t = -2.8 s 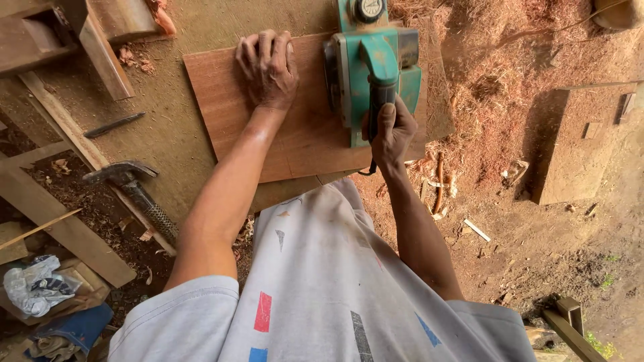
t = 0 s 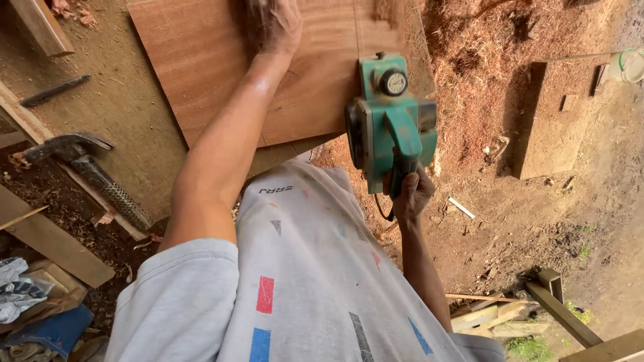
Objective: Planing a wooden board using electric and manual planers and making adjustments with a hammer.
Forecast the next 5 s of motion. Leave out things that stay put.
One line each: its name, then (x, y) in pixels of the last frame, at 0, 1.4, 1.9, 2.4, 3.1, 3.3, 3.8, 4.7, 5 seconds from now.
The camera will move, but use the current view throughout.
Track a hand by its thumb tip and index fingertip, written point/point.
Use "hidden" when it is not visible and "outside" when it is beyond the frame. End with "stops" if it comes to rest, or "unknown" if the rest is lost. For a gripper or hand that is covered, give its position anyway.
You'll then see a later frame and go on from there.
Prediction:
teal electric planer: (390, 126) (387, 118) outside (366, 83) (385, 70) (385, 69) outside outside outside
reddish wooden board: (277, 65) (277, 65) (277, 65) (277, 65) (277, 65) (277, 65) (277, 65) (276, 58) (290, 61)
left hand: outside/(282, 7) outside outside outside outside outside outside outside outside
right hand: (413, 172)/(395, 150) (409, 170)/(386, 168) outside (391, 131)/(369, 129) (410, 121)/(386, 109) (411, 119)/(388, 107) (417, 9)/(388, 2) outside outside/(527, 20)

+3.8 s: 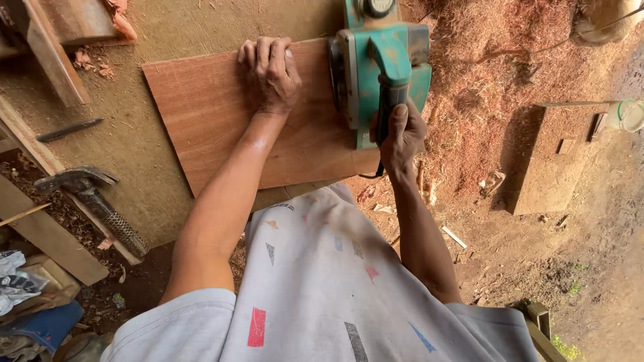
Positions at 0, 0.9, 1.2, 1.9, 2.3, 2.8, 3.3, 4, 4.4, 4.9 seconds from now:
teal electric planer: (380, 65) (404, 16) (472, 87) (568, 179) (493, 186) (456, 186) (433, 156) (331, 40) (279, 11) (420, 134)
reddish wooden board: (282, 113) (279, 113) (292, 113) (321, 99) (326, 114) (337, 113) (315, 97) stops
left hand: (284, 49)/(288, 43) (290, 48)/(286, 45) (335, 66)/(323, 60) (373, 182)/(341, 179) (339, 183)/(315, 174) (296, 108)/(270, 110) (295, 110)/(264, 113) (298, 116)/(264, 115) (296, 114)/(262, 114) (296, 110)/(264, 112)
right hand: (402, 110)/(379, 93) (458, 41)/(428, 69) (546, 106)/(502, 124) (617, 192)/(579, 209) (530, 208)/(505, 216) (500, 217)/(475, 215) (479, 187)/(445, 173) (375, 47)/(361, 80) outside (467, 166)/(442, 163)

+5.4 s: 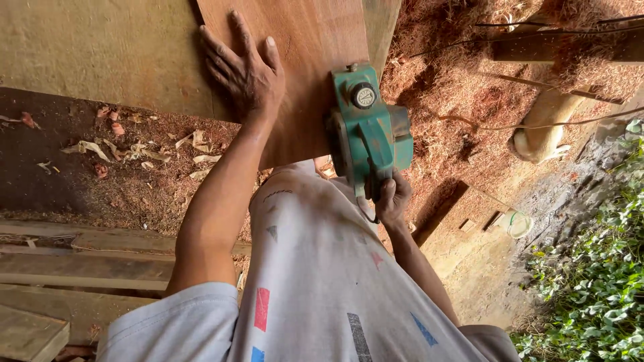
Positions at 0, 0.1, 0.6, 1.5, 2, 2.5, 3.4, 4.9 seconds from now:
teal electric planer: (369, 133) (366, 106) outside (355, 160) (346, 74) outside (326, 93) outside
reddish wooden board: (297, 65) (297, 65) (297, 65) (322, 55) (308, 7) stops
left hand: (267, 36)/(231, 13) (268, 36)/(231, 13) (266, 34)/(230, 9) (271, 31)/outside (271, 26)/outside (270, 28)/outside (256, 33)/(238, 1) (246, 30)/outside
right hand: (390, 181)/(372, 181) (388, 155)/(371, 159) outside (376, 205)/(357, 187) (369, 122)/(352, 106) outside (348, 142)/(339, 154) outside

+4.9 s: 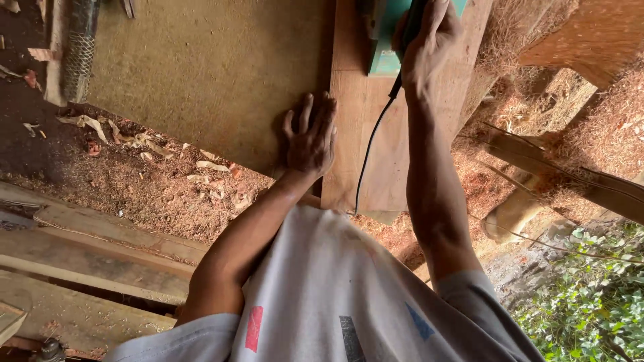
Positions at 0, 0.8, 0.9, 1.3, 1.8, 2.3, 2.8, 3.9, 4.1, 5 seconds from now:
teal electric planer: (402, 25) (356, 221) (358, 209) (366, 147) (379, 38) (388, 33) (300, 206) (318, 198) (335, 158) (374, 100)
left hand: (334, 123)/(335, 100) (324, 120)/(331, 105) (322, 118)/(331, 103) (317, 124)/(331, 105) (321, 129)/(330, 109) (344, 129)/(340, 99) (306, 216)/(302, 215) (318, 229)/(308, 221) (330, 192)/(320, 183) (367, 85)/(366, 97)
right hand: (443, 1)/(417, 30) (367, 271)/(352, 247) (369, 261)/(354, 235) (383, 198)/(368, 187) (405, 71)/(377, 95) (403, 80)/(373, 76) (427, 177)/(457, 168) (401, 181)/(420, 180) (402, 182)/(423, 182) (403, 181)/(419, 178)

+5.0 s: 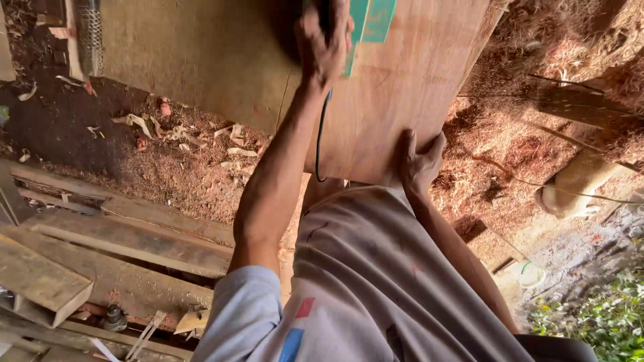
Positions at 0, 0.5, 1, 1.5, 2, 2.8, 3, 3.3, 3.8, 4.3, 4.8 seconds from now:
teal electric planer: (352, 22) (312, 198) (329, 116) outside (361, 38) (365, 102) (389, 25) outside (400, 111) (391, 187) (446, 36)
reddish wooden board: (390, 85) (390, 85) (390, 85) (390, 85) (390, 85) (388, 67) (395, 56) (395, 56) (378, 81) (383, 61) (383, 61)
left hand: (339, 2)/(345, 22) (312, 241)/(312, 221) (319, 158)/(327, 151) outside (354, 70)/(354, 73) (358, 140)/(361, 134) (375, 65)/(378, 69) outside (389, 147)/(387, 146) (380, 219)/(381, 219) (428, 68)/(428, 78)
right hand: (413, 130)/(433, 128) (412, 130)/(430, 133) (412, 133)/(432, 131) (410, 134)/(438, 131) (404, 134)/(439, 123) (402, 142)/(445, 119) (402, 142)/(444, 119) (408, 140)/(445, 121) (433, 137)/(433, 119) (429, 132)/(426, 115) (438, 130)/(438, 113)

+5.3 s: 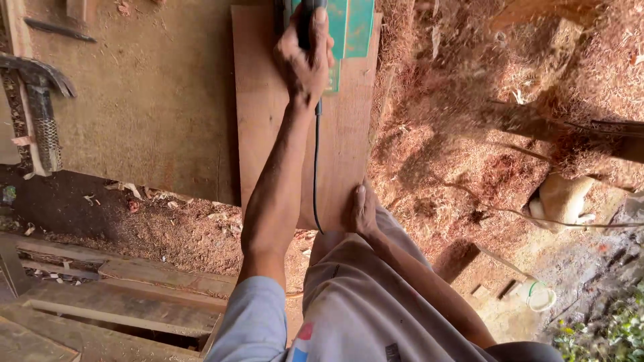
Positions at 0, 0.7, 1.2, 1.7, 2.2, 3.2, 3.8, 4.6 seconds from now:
teal electric planer: (330, 25) (284, 219) (287, 224) (422, 223) outside outside stops
reddish wooden board: (304, 119) (304, 119) (304, 119) (304, 119) (304, 119) (304, 119) (315, 127) (228, 153)
claw hammer: (40, 109) (40, 109) (40, 109) (40, 109) (40, 109) (40, 109) (40, 109) (62, 258)
left hand: (318, 25)/(326, 29) (257, 248)/(271, 250) (312, 248)/(306, 243) (280, 227)/(252, 211) (283, 215)/(245, 201) (263, 201)/(237, 191) (87, 128)/(61, 130) (106, 262)/(104, 261)
right hand: (363, 187)/(363, 168) (282, 222)/(287, 207) (272, 241)/(279, 239) (431, 223)/(439, 218) outside outside (297, 136)/(324, 108) (206, 140)/(166, 103)

